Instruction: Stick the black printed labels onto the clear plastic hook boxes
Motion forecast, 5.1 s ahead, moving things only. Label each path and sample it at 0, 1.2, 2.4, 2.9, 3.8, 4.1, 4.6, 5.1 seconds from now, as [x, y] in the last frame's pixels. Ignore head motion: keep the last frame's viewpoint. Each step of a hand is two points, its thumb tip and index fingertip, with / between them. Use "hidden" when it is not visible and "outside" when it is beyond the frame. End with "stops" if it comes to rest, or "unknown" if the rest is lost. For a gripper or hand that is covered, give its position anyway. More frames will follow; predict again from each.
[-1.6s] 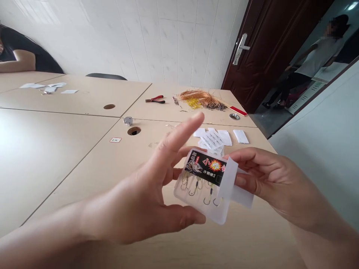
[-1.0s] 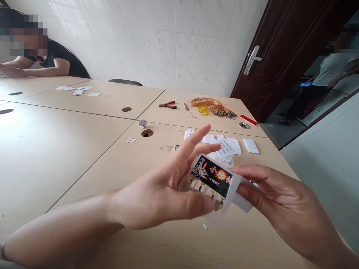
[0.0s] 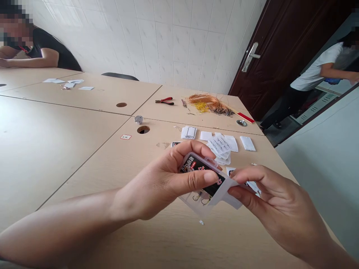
clear plastic hook box: [202, 187] [201, 180] [204, 197] [206, 183] [208, 185] [209, 188] [207, 197] [206, 199]
black printed label: [202, 174] [205, 172] [209, 188] [208, 173] [210, 180] stops
white label backing paper: [230, 192] [227, 191] [227, 209] [232, 185] [238, 182] [239, 185] [244, 191] [244, 192]
left hand: [220, 171]/[213, 164] [210, 150]/[210, 160] [219, 169]/[216, 175] [212, 169]/[218, 154] [215, 188]/[224, 167] [216, 190]/[223, 170] [214, 190]/[222, 162] [216, 187]/[221, 163]
right hand: [227, 185]/[232, 187] [226, 186]/[227, 173] [247, 199]/[232, 205] [218, 210]/[233, 195] [230, 190]/[222, 188] [236, 193]/[235, 209] [240, 201]/[235, 216] [238, 205]/[234, 216]

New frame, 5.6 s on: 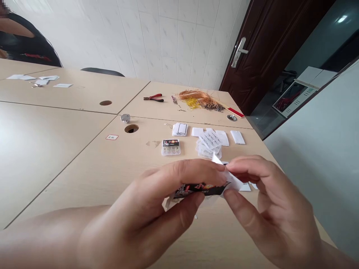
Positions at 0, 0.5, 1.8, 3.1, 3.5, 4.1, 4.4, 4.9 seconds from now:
clear plastic hook box: [196, 191] [201, 184] [201, 184] [194, 192] [194, 192] [190, 192] stops
black printed label: [201, 188] hidden [203, 181] [193, 193] [195, 189] [189, 188] stops
white label backing paper: [230, 176] [226, 166] [228, 180] [220, 190] [220, 186] [217, 192] [218, 194] [218, 195]
left hand: [198, 197]/[231, 180] [183, 195]/[223, 192] [198, 184]/[217, 174] [197, 184]/[208, 195] [205, 186]/[211, 193] [201, 184]/[210, 193] [198, 183]/[214, 188] [197, 181]/[214, 181]
right hand: [229, 188]/[230, 172] [236, 188]/[243, 188] [230, 194]/[250, 211] [225, 196]/[242, 202] [227, 199]/[241, 210] [226, 199]/[243, 206] [225, 199]/[240, 204] [222, 192]/[244, 197]

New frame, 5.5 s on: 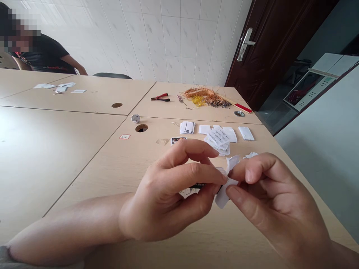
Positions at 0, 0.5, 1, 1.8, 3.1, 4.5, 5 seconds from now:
black printed label: [197, 186] [206, 187] [199, 186] [199, 182] [196, 178] [194, 174] [194, 177]
white label backing paper: [225, 188] [225, 186] [225, 186] [225, 185] [227, 180] [226, 184] [226, 184]
left hand: [207, 178]/[222, 186] [209, 175]/[218, 184] [208, 176]/[219, 187] [213, 175]/[219, 185] [212, 170]/[215, 177] [206, 169]/[211, 148] [208, 174]/[214, 149]
right hand: [228, 184]/[248, 187] [228, 179]/[248, 183] [228, 180]/[248, 186] [229, 177]/[248, 177] [234, 172]/[249, 174] [241, 181]/[220, 173] [248, 176]/[228, 164]

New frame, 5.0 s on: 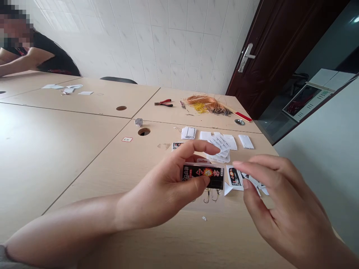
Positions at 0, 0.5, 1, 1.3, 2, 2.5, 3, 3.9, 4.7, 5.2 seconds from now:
clear plastic hook box: [203, 187] [204, 187] [203, 185] [213, 194] [179, 146] [170, 139] [160, 125] stops
black printed label: [203, 176] [204, 177] [205, 172] [213, 183] [179, 144] [170, 136] [160, 123] stops
clear hook box with black label: [177, 146] [177, 146] [177, 146] [177, 146] [177, 146] [174, 149] [161, 129] stops
clear plastic hook box: [219, 143] [219, 143] [219, 143] [219, 143] [219, 143] [219, 143] [219, 143] [245, 151] [200, 191] [182, 204]
left hand: [211, 177]/[217, 154] [212, 177]/[216, 154] [213, 171]/[208, 138] [217, 223]/[212, 157] [182, 153]/[182, 141] [173, 143]/[172, 135] [164, 126]/[163, 120] [221, 144]/[219, 132] [190, 180]/[192, 158] [188, 179]/[192, 160]
right hand: [248, 181]/[230, 168] [247, 185]/[228, 183] [215, 201]/[224, 153] [219, 206]/[229, 165] [226, 244]/[219, 201] [224, 240]/[213, 197] [224, 238]/[212, 193] [222, 243]/[210, 194] [220, 229]/[209, 201] [216, 150]/[218, 139]

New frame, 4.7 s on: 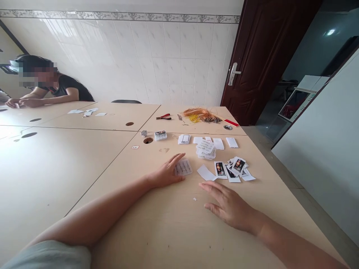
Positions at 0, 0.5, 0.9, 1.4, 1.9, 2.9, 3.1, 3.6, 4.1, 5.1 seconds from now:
clear plastic hook box: [183, 167] [182, 168] [183, 167] [181, 167] [175, 154] [166, 162] [164, 162] [163, 166] [179, 190] [197, 171]
clear plastic hook box: [206, 146] [205, 149] [207, 147] [196, 168] [201, 171] [208, 176] [208, 177] [189, 193] [184, 180] [176, 161]
left hand: [184, 173]/[185, 157] [183, 172]/[185, 158] [183, 172]/[185, 158] [182, 172]/[184, 157] [176, 164]/[171, 138] [159, 150]/[181, 165] [158, 150]/[179, 164] [155, 166]/[179, 163] [174, 208]/[177, 195] [181, 168]/[181, 150]
right hand: [204, 202]/[197, 185] [203, 149]/[205, 141] [204, 148]/[206, 140] [198, 182]/[202, 160] [199, 183]/[206, 162] [206, 195]/[216, 166] [207, 196]/[216, 167] [187, 199]/[187, 184] [199, 186]/[192, 179] [204, 170]/[202, 173]

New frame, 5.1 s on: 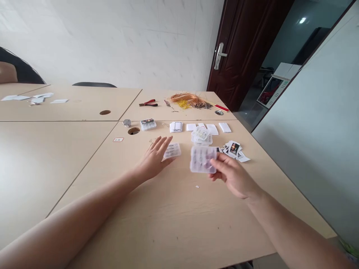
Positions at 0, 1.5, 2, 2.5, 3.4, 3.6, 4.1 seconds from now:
clear plastic hook box: [204, 159] [190, 171] stops
clear plastic hook box: [171, 151] [169, 144] stops
black printed label on white backing: hidden [218, 152] [223, 147] [225, 139] [222, 159] stops
right hand: [208, 157]/[205, 160] [214, 145]/[216, 140] [222, 140]/[224, 136] [230, 138]/[230, 141] [226, 158]/[232, 153] [226, 160]/[226, 148] [225, 158]/[225, 150]

